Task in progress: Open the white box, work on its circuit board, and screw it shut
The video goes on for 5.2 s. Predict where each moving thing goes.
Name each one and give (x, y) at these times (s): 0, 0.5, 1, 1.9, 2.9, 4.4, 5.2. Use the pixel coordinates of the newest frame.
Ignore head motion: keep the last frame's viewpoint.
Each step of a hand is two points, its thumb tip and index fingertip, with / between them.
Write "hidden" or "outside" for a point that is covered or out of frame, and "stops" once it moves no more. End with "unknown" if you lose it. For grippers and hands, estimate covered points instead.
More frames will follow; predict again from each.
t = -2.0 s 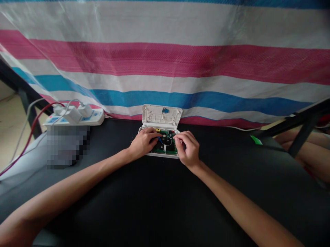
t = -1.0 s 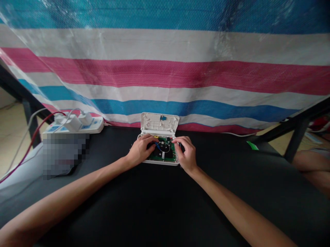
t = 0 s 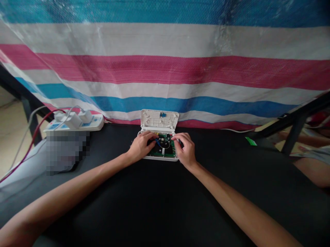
left hand: (154, 141)/(159, 139) (153, 142)/(158, 138) (153, 141)/(157, 138) (154, 142)/(155, 142) (151, 140)/(155, 139) (154, 143)/(155, 144) (155, 121)/(157, 111)
right hand: (176, 139)/(172, 142) (177, 138)/(173, 140) (177, 138)/(173, 140) (177, 139)/(172, 141) (158, 146)/(161, 145) (176, 120)/(176, 122) (177, 126)/(177, 130)

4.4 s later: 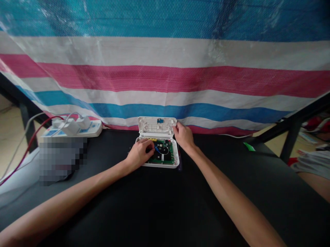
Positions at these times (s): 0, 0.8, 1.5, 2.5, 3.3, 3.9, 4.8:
left hand: (152, 149)/(153, 150) (153, 127)/(155, 118) (146, 135)/(156, 123) (143, 138)/(155, 124) (144, 136)/(155, 124) (158, 150)/(162, 151) (151, 147)/(155, 146)
right hand: (174, 126)/(174, 128) (176, 133)/(175, 137) (156, 153)/(160, 150) (162, 148)/(162, 149) (176, 129)/(179, 123) (173, 119)/(173, 121) (165, 156)/(164, 158)

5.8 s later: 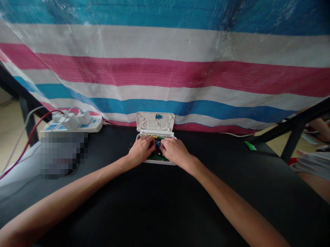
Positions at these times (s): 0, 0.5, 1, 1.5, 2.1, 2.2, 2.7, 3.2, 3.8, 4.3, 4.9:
green circuit board: (157, 152) (156, 150) (155, 149) (155, 147) (157, 144) (158, 144) (159, 144) (172, 134) (179, 135) (159, 143) (154, 151)
left hand: (154, 145)/(154, 146) (150, 164)/(158, 136) (144, 164)/(153, 134) (143, 164)/(152, 133) (149, 156)/(155, 130) (150, 157)/(155, 131) (150, 156)/(155, 131) (147, 152)/(150, 126) (144, 163)/(150, 135) (143, 163)/(149, 136) (146, 162)/(151, 132)
right hand: (161, 146)/(162, 148) (160, 158)/(154, 139) (160, 156)/(160, 145) (161, 156)/(163, 142) (164, 156)/(164, 139) (165, 158)/(162, 136) (162, 163)/(158, 131) (174, 157)/(169, 123) (182, 159)/(171, 123) (164, 161)/(154, 134) (159, 162)/(150, 143)

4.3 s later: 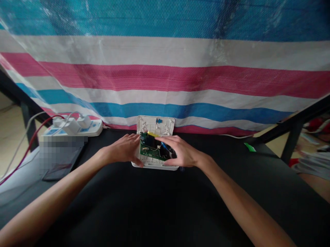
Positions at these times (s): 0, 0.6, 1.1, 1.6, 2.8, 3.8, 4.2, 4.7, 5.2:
green circuit board: (156, 148) (153, 155) (155, 156) stops
right hand: (164, 164)/(153, 138) (158, 165)/(150, 146) (162, 160)/(157, 146) (157, 156)/(154, 145) (159, 166)/(157, 148) (162, 164)/(158, 145) (162, 162)/(158, 148) (163, 162)/(160, 147) (163, 161)/(162, 147)

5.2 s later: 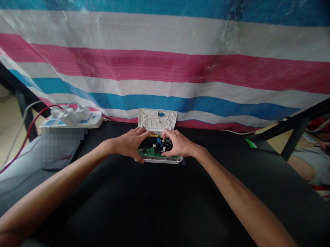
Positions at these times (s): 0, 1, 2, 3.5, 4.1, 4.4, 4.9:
left hand: (142, 162)/(154, 135) (143, 162)/(156, 136) (143, 162)/(155, 135) (143, 152)/(154, 135) (144, 151)/(153, 135) (144, 146)/(153, 133) (146, 148)/(151, 136)

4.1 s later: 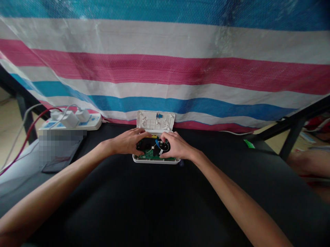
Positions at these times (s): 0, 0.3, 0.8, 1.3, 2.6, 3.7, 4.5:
left hand: (143, 153)/(152, 137) (143, 148)/(151, 134) (145, 149)/(150, 137) (143, 163)/(154, 136) (141, 166)/(155, 137) (138, 161)/(152, 134) (141, 160)/(152, 135)

